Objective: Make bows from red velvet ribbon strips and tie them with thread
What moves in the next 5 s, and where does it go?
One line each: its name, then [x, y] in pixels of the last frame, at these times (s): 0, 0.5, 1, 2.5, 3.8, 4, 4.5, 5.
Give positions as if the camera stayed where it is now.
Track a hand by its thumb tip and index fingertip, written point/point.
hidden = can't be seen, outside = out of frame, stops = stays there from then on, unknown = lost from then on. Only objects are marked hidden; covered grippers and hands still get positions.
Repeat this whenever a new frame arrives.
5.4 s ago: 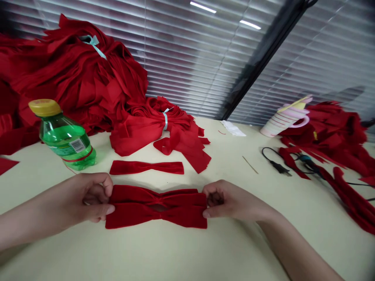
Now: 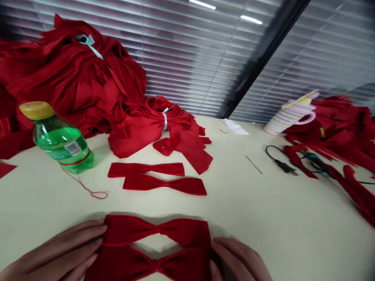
red velvet bow: hidden hidden [145, 234] [152, 244] [151, 230] [151, 234] [153, 240] [148, 241]

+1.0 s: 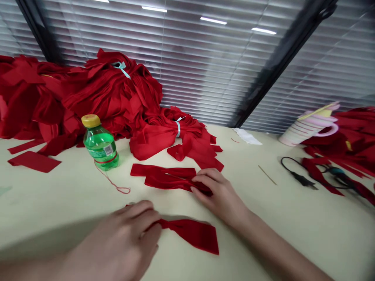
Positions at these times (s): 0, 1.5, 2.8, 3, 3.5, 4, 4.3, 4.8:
red velvet bow: [166, 224] [172, 233] [170, 222] [171, 225] [173, 228] [169, 229] [167, 234] [169, 239]
left hand: [158, 235]/[170, 232] [177, 238]/[171, 244] [171, 220]/[169, 230] [173, 222]/[170, 232] [177, 224]/[176, 239] [173, 233]/[167, 238] [170, 239]/[162, 243] [173, 243]/[171, 250]
right hand: [196, 184]/[193, 181] [173, 232]/[181, 235] [167, 231]/[175, 231] [167, 232]/[175, 229] [173, 229]/[174, 231] [174, 236]/[173, 219] [179, 224]/[179, 214] [175, 250]/[181, 224]

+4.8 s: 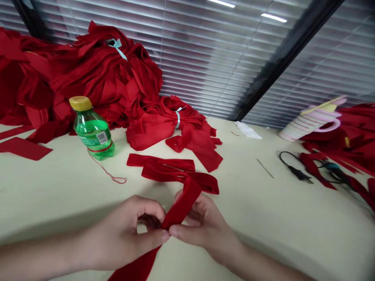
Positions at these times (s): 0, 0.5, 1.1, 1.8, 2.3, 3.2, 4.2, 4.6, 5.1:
red velvet bow: [165, 229] [154, 225] [141, 213] [148, 209] [149, 213] [172, 221] [194, 225] [188, 209] [166, 199]
left hand: [169, 232]/[167, 238] [159, 228]/[154, 231] [150, 213]/[145, 218] [155, 208]/[149, 214] [154, 212]/[154, 218] [165, 209]/[164, 204] [160, 189]/[157, 196] [165, 191]/[169, 184] [165, 195]/[162, 196]
right hand: [172, 239]/[178, 214] [178, 214]/[188, 195] [181, 208]/[190, 197] [173, 211]/[182, 212] [174, 217]/[183, 221] [169, 222]/[171, 224] [195, 238]/[191, 219] [183, 211]/[181, 207] [174, 217]/[173, 211]

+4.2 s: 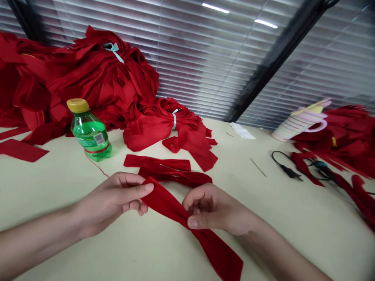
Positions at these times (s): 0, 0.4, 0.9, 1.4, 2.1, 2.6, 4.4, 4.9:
red velvet bow: [187, 221] [182, 206] [161, 197] [165, 207] [163, 202] [154, 192] [160, 199] [163, 204]
left hand: [155, 188]/[153, 195] [160, 189]/[164, 183] [160, 193]/[157, 195] [166, 207]/[167, 206] [163, 199]/[165, 209] [154, 188]/[155, 198] [157, 199]/[156, 198] [160, 207]/[158, 200]
right hand: [189, 234]/[185, 216] [178, 208]/[176, 205] [169, 214]/[168, 209] [169, 213]/[170, 216] [174, 214]/[170, 213] [190, 193]/[188, 192] unknown

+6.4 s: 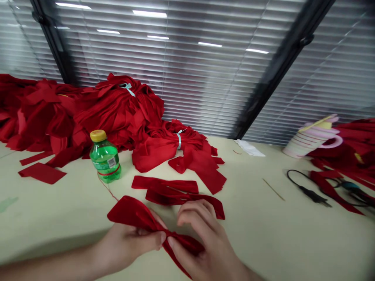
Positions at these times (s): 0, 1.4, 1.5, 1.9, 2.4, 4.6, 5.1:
red velvet bow: [166, 234] [158, 216] [156, 207] [173, 183] [167, 183] hidden hidden
left hand: [168, 234]/[163, 238] [160, 210]/[153, 221] [154, 198]/[152, 208] [140, 168]/[138, 169] unknown
right hand: [176, 233]/[180, 232] [174, 233]/[172, 222] [175, 223]/[178, 225] [196, 183]/[200, 181] [187, 181]/[189, 174] unknown

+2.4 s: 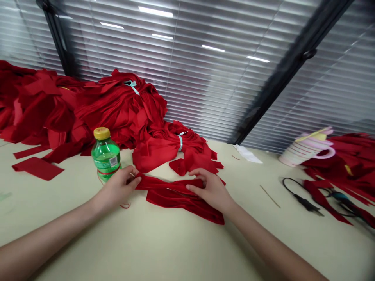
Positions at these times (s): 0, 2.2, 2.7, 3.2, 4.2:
red velvet bow: [168, 185] hidden hidden [177, 182] [177, 182]
red velvet bow: [166, 188] hidden hidden [175, 188] [179, 185]

